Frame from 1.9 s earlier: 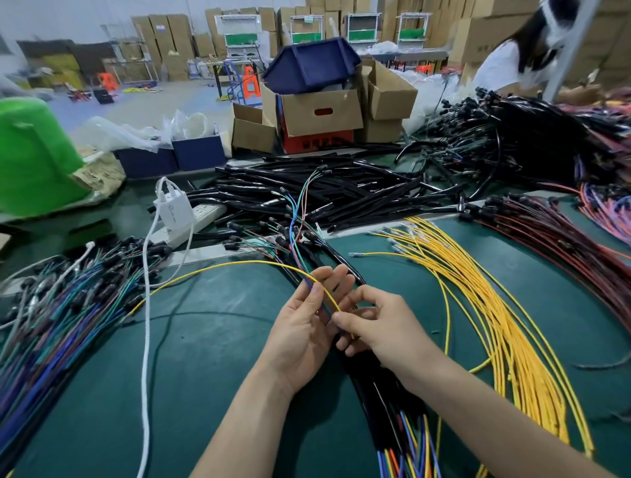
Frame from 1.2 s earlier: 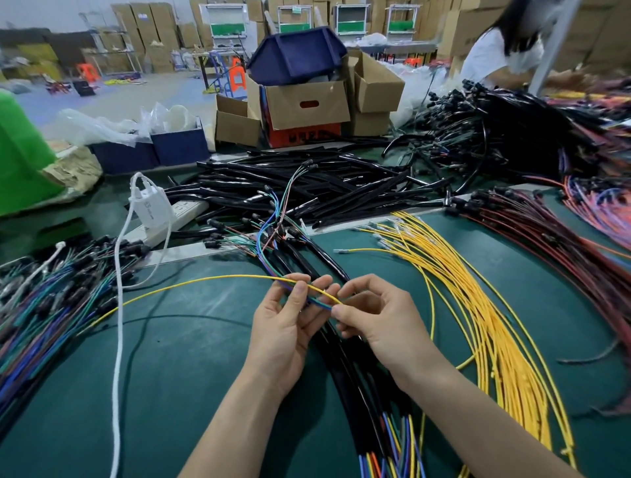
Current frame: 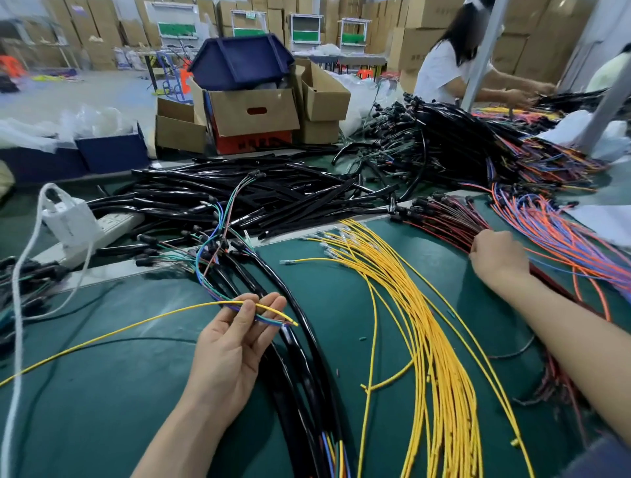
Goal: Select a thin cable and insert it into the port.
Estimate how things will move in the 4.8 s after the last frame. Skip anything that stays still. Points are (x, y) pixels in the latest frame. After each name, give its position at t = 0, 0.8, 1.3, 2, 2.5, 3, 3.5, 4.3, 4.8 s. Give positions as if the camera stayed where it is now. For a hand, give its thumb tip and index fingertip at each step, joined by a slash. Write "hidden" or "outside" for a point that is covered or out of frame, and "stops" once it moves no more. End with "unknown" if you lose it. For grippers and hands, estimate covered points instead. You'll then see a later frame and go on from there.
bunch of yellow, blue and green wires: (237, 304) (233, 304) (229, 306) (229, 306) (232, 303) (215, 300) stops
red and black wire with connector: (503, 258) (448, 223) (364, 282) (382, 236) (166, 299) (129, 304) (127, 312) (121, 309) (118, 312)
left hand: (250, 301)/(254, 297) (255, 303)/(267, 292) (254, 303)/(265, 293) (255, 303)/(265, 296) (265, 307)/(274, 287) (244, 301)/(251, 289) (252, 306)/(247, 299) (250, 306)/(254, 294) (261, 310)/(265, 299)
right hand: (485, 255)/(482, 253) (393, 179)/(384, 186) (366, 269)/(359, 267) (399, 239)/(405, 244) (264, 282)/(246, 282) (293, 314)/(282, 307) (283, 308)/(267, 316) (279, 327)/(283, 323) (261, 324)/(295, 309)

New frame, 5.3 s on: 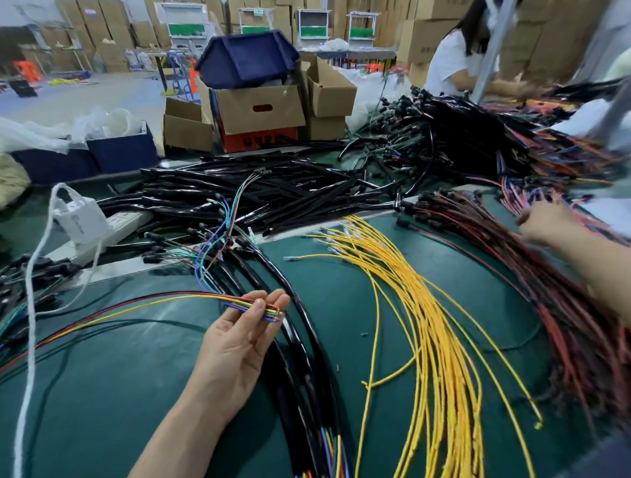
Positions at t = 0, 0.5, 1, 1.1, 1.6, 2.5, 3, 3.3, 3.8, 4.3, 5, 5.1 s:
bunch of yellow, blue and green wires: (217, 298) (232, 295) (231, 297) (217, 296) (206, 295) (210, 297) (200, 297) (206, 292) (223, 255) (333, 138) (363, 315) (365, 313)
red and black wire with connector: (138, 299) (168, 291) (146, 299) (133, 296) (121, 296) (122, 299) (111, 302) (116, 295) hidden hidden (412, 297) (412, 295)
orange and blue wire with connector: hidden (578, 232) (340, 268) (326, 289) (304, 304) (194, 245) (175, 291) (181, 284) (188, 204) (299, 254) (430, 313) (427, 313)
left hand: (263, 303)/(265, 295) (261, 306)/(275, 297) (267, 300)/(282, 302) (263, 300)/(277, 298) (253, 297)/(264, 292) (265, 308)/(280, 302) (258, 304)/(271, 289) (254, 303)/(265, 297) (227, 270)/(241, 282) (229, 164)/(237, 190) (233, 287)/(247, 288) (233, 287)/(250, 286)
right hand: (525, 227)/(522, 227) (538, 218)/(548, 224) (274, 259)/(261, 258) (268, 284)/(254, 284) (290, 307)/(283, 297) (266, 274)/(252, 274) (238, 290)/(235, 295) (287, 283)/(233, 285) (229, 262)/(223, 245) (229, 140)/(261, 140) (262, 302)/(262, 303) (263, 302)/(266, 303)

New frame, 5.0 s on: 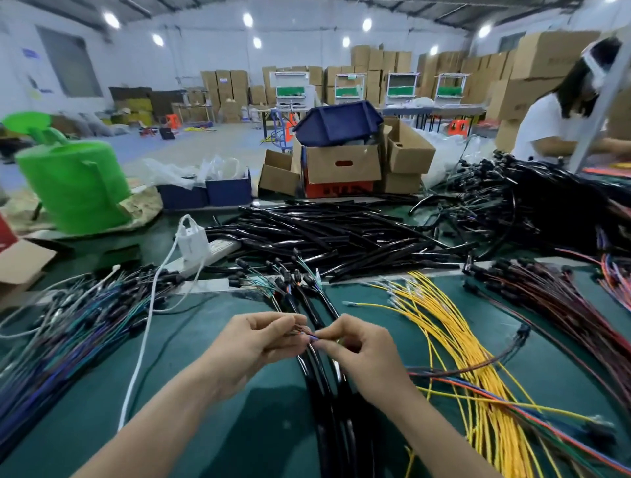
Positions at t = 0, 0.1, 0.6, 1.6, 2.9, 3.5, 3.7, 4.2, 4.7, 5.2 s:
bunch of yellow, blue and green wires: (409, 376) (412, 376) (422, 369) (435, 372) (428, 379) (442, 381) (438, 381) (429, 369) (424, 364) (422, 362)
red and black wire with connector: (463, 370) (464, 368) (470, 368) (487, 366) (482, 375) (484, 377) (483, 377) (481, 377) (479, 372) (476, 372)
orange and blue wire with connector: (483, 392) (479, 391) (471, 380) (475, 384) (463, 384) (475, 391) (469, 387) (461, 377) (456, 373) (456, 372)
black cable sleeve: hidden hidden hidden (331, 263) (207, 259) (218, 396) (215, 397) (212, 399) stops
left hand: (294, 322)/(305, 326) (294, 323)/(308, 324) (317, 331)/(322, 323) (344, 266)/(344, 259) (232, 207)/(239, 189) (322, 349)/(327, 352) (318, 348)/(326, 347) stops
right hand: (316, 341)/(316, 342) (317, 341)/(319, 343) (326, 341)/(330, 338) (339, 327)/(344, 332) (334, 344)/(339, 347) (341, 342)/(335, 338) (338, 346)/(331, 343) (340, 342)/(329, 330) (338, 342)/(326, 330) (338, 348)/(325, 342)

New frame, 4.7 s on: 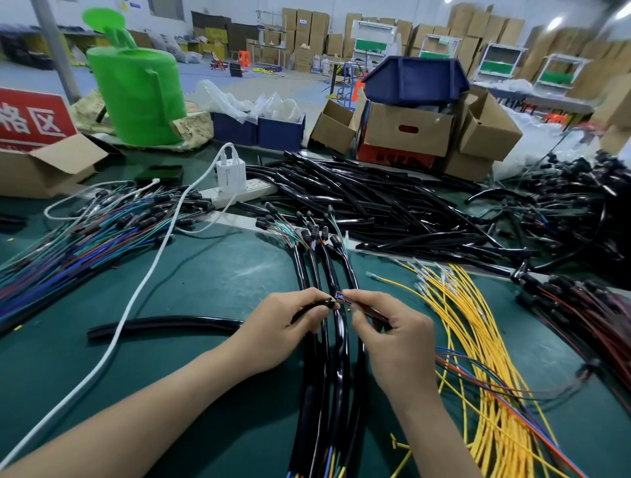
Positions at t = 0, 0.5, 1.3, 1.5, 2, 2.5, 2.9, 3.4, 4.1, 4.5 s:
bunch of yellow, blue and green wires: (439, 358) (437, 355) (441, 360) (435, 365) (413, 345) (365, 322) (368, 329) (361, 266) (362, 317) (381, 320)
red and black wire with connector: (503, 386) (498, 386) (499, 384) (500, 388) (483, 376) (483, 366) (470, 353) hidden hidden hidden
orange and blue wire with connector: (473, 378) (474, 378) (484, 383) (484, 390) (482, 406) (481, 427) (479, 420) hidden hidden hidden
black cable sleeve: (212, 324) (209, 325) (209, 326) (214, 333) (195, 335) (203, 324) (250, 307) (250, 205) (274, 276) (308, 303)
left hand: (327, 306)/(334, 306) (327, 307)/(337, 306) (335, 328)/(349, 313) (350, 335)/(349, 325) (345, 321)/(342, 318) (306, 308)/(294, 326) (340, 313)/(318, 322) (317, 218)/(295, 218) (337, 296)/(315, 296) (379, 316)/(355, 308)
right hand: (350, 308)/(340, 291) (348, 314)/(336, 303) (350, 327)/(338, 327) (347, 328)/(340, 315) (376, 295)/(370, 280) (386, 290)/(375, 290) (375, 293)/(364, 287) (366, 301)/(386, 298) (328, 327)/(375, 334) (341, 323)/(376, 303)

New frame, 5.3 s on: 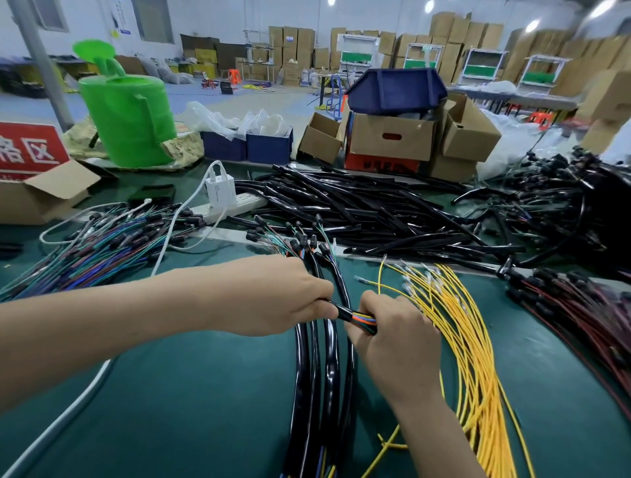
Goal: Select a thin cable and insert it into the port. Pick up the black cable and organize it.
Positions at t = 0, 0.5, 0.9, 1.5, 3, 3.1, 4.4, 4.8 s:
bunch of yellow, blue and green wires: (357, 318) (375, 323) (283, 335) (302, 138) (405, 343) (416, 329) (331, 307) (331, 293)
black cable sleeve: (276, 296) (310, 311) (262, 343) (300, 137) (405, 353) (414, 345) (330, 316) (331, 297)
left hand: (336, 304)/(305, 306) (371, 316)/(343, 309) (286, 341)/(273, 372) (196, 145)/(237, 181) (324, 369)/(332, 311) (320, 375)/(323, 319) (223, 290)/(220, 248) (116, 281)/(103, 269)
right hand: (346, 335)/(371, 331) (350, 307)/(370, 333) (379, 285)/(402, 299) (399, 284)/(461, 257) (396, 307)/(399, 295) (403, 295)/(408, 281) (283, 316)/(307, 258) (279, 336)/(275, 310)

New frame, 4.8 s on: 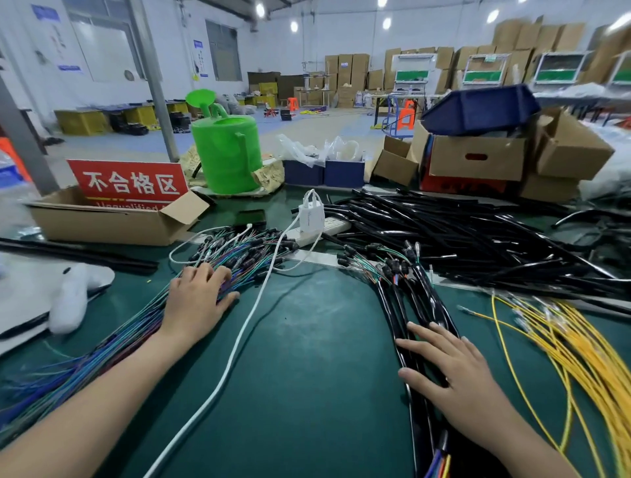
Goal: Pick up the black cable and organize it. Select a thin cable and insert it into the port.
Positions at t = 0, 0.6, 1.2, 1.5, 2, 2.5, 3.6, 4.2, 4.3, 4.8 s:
green, blue and brown wire set: hidden (190, 263) (187, 234) (188, 190) (328, 325) (339, 356) (420, 280) (454, 314) (442, 316) (433, 339)
left hand: (231, 299)/(222, 288) (212, 233)/(208, 231) (217, 193)/(232, 187) (206, 101)/(226, 108) (384, 255)/(406, 268) (323, 364)/(334, 376) (353, 299)/(377, 331) (469, 288)/(495, 322) (465, 292)/(491, 307) (386, 362)/(394, 400)
right hand: (395, 368)/(391, 340) (398, 372)/(394, 342) (401, 366)/(395, 341) (403, 367)/(397, 341) (410, 353)/(425, 291) (492, 321)/(468, 320) (606, 236)/(606, 230) (508, 245)/(483, 252) (516, 228)/(473, 260) (498, 271)/(498, 281)

